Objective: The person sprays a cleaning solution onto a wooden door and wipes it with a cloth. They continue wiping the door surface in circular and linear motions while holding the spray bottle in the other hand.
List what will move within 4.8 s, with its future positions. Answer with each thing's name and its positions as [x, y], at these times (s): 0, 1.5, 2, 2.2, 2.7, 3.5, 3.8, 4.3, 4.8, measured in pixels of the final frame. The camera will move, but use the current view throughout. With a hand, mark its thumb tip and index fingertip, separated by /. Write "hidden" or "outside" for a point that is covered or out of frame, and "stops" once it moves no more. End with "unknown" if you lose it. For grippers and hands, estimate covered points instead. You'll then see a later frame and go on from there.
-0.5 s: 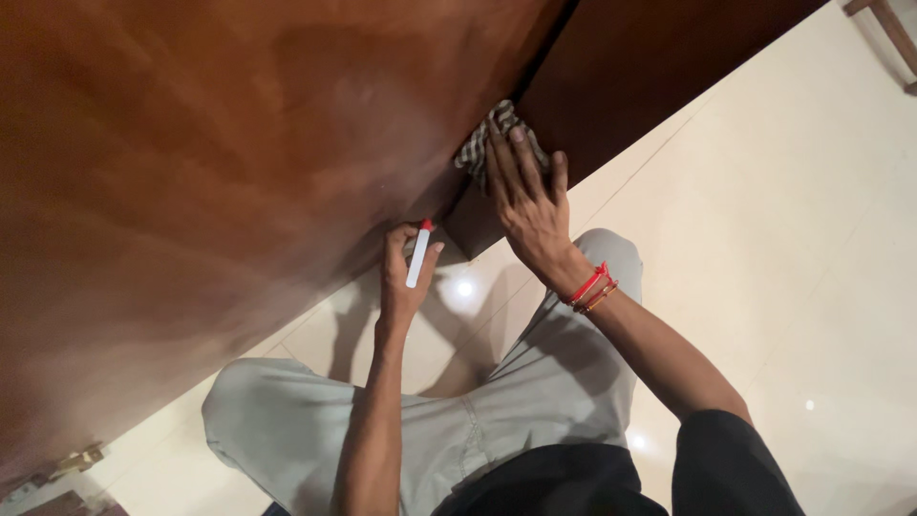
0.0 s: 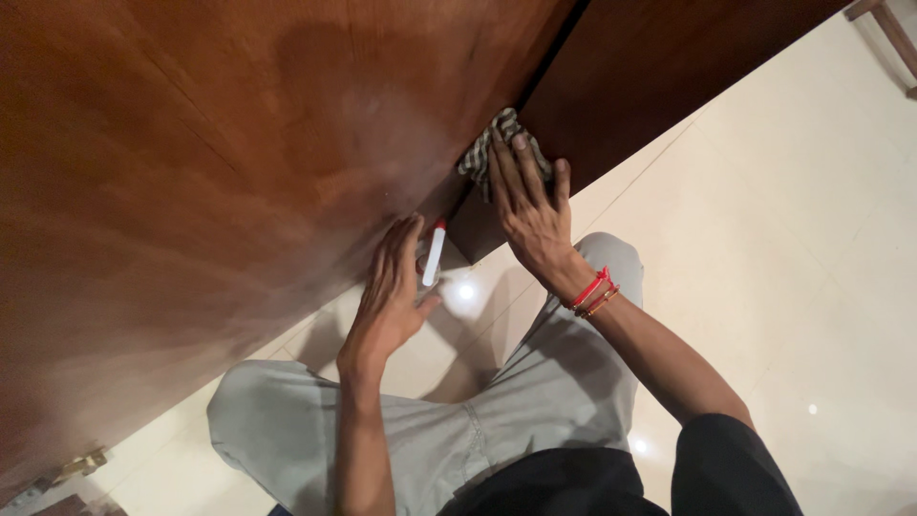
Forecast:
checkered cloth: [500, 151] [495, 147] [553, 90] [515, 140] [564, 68] [537, 116] [536, 116] [524, 132] [506, 144]
left hand: [439, 293]/[416, 216] [410, 205]/[421, 162] [375, 218]/[385, 186] [375, 217]/[391, 183] [368, 222]/[391, 187] [362, 222]/[387, 188] [360, 219]/[389, 183] [351, 218]/[383, 178] [351, 214]/[376, 177]
right hand: [506, 190]/[495, 145] [512, 190]/[492, 147] [555, 148]/[546, 105] [528, 191]/[512, 148] [565, 145]/[556, 99] [541, 167]/[528, 120] [543, 166]/[522, 120] [528, 179]/[510, 136] [514, 192]/[497, 152]

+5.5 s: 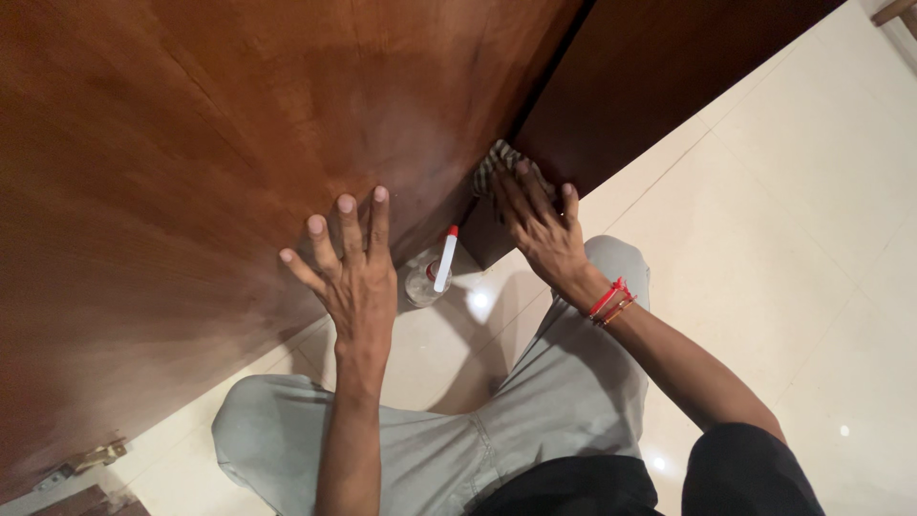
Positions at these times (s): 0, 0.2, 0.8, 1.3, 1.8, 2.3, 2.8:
checkered cloth: [506, 172] [497, 180] [494, 187] [469, 216] [455, 233] [523, 279] [523, 279]
left hand: [358, 227]/[379, 194] [359, 228]/[380, 196] [358, 231]/[382, 198] [355, 232]/[376, 197] [351, 229]/[372, 197] [437, 228]/[431, 187] [465, 228]/[436, 166]
right hand: [519, 214]/[499, 174] [511, 223]/[492, 185] [504, 226]/[487, 190] [477, 259]/[468, 230] [463, 267]/[451, 237] [512, 220]/[526, 153] [526, 195]/[546, 117]

